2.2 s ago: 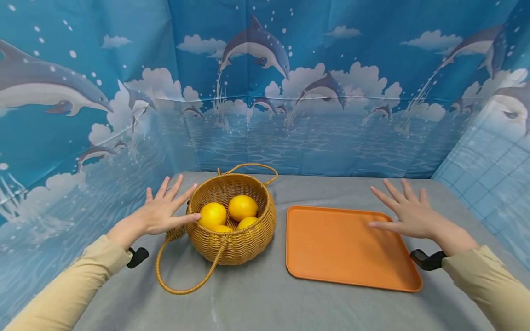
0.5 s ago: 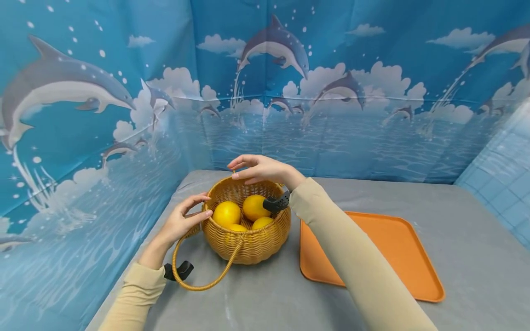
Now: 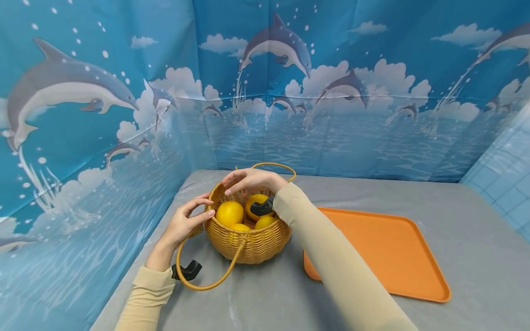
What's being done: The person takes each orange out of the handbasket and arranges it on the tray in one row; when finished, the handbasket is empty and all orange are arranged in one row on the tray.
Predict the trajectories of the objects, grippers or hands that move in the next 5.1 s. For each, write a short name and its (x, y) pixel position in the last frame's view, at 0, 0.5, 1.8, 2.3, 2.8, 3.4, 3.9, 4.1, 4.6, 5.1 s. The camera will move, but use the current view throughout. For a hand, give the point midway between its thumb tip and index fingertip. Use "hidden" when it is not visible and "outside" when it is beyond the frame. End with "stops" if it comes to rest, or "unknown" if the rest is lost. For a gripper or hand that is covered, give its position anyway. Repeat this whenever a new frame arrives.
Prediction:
right hand: (234, 188) (233, 198) (237, 211) (234, 212) (235, 212) (236, 212) (237, 214) (237, 213) (236, 214) (240, 202)

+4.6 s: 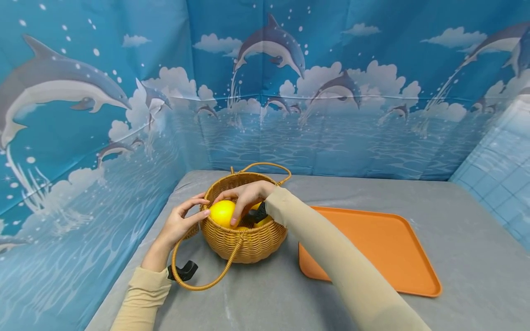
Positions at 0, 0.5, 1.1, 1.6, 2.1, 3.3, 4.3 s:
orange: (223, 214) (226, 204) (265, 170) (301, 175) (318, 191) (314, 207) (316, 207)
right hand: (231, 214) (236, 202) (269, 166) (304, 167) (321, 186) (316, 200) (320, 194)

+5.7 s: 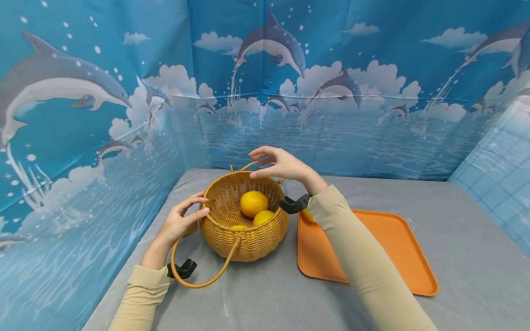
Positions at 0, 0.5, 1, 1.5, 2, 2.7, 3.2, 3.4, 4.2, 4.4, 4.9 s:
orange: (254, 204) (254, 204) (254, 204) (254, 204) (246, 208) (245, 209) (238, 214) stops
right hand: (260, 165) (238, 180) (238, 193) (240, 198) (242, 200) (245, 206) stops

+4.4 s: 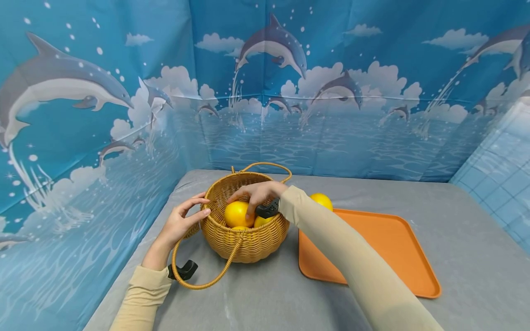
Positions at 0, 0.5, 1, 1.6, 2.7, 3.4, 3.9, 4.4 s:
orange: (238, 215) (238, 213) (238, 212) (235, 200) (279, 171) (330, 185) (348, 189) (352, 196)
right hand: (245, 210) (244, 208) (244, 209) (240, 196) (289, 164) (340, 177) (359, 181) (363, 186)

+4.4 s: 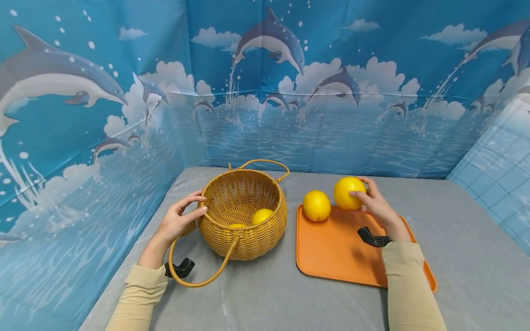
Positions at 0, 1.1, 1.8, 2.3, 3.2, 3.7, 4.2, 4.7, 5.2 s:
orange: (349, 193) (340, 206) stops
right hand: (361, 184) (350, 198) (350, 201) (349, 196) (320, 171) (276, 165) (240, 195) (237, 216) (241, 225)

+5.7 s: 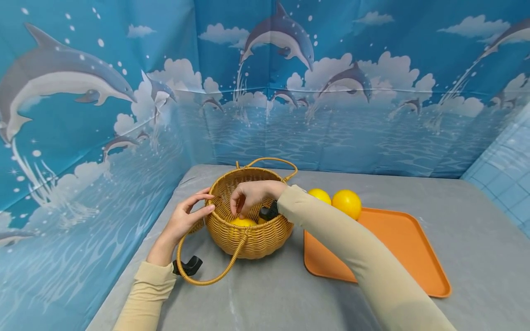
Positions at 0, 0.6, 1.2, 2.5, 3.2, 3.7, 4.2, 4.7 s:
orange: (243, 223) (243, 222) (242, 220) (240, 215) (236, 214) stops

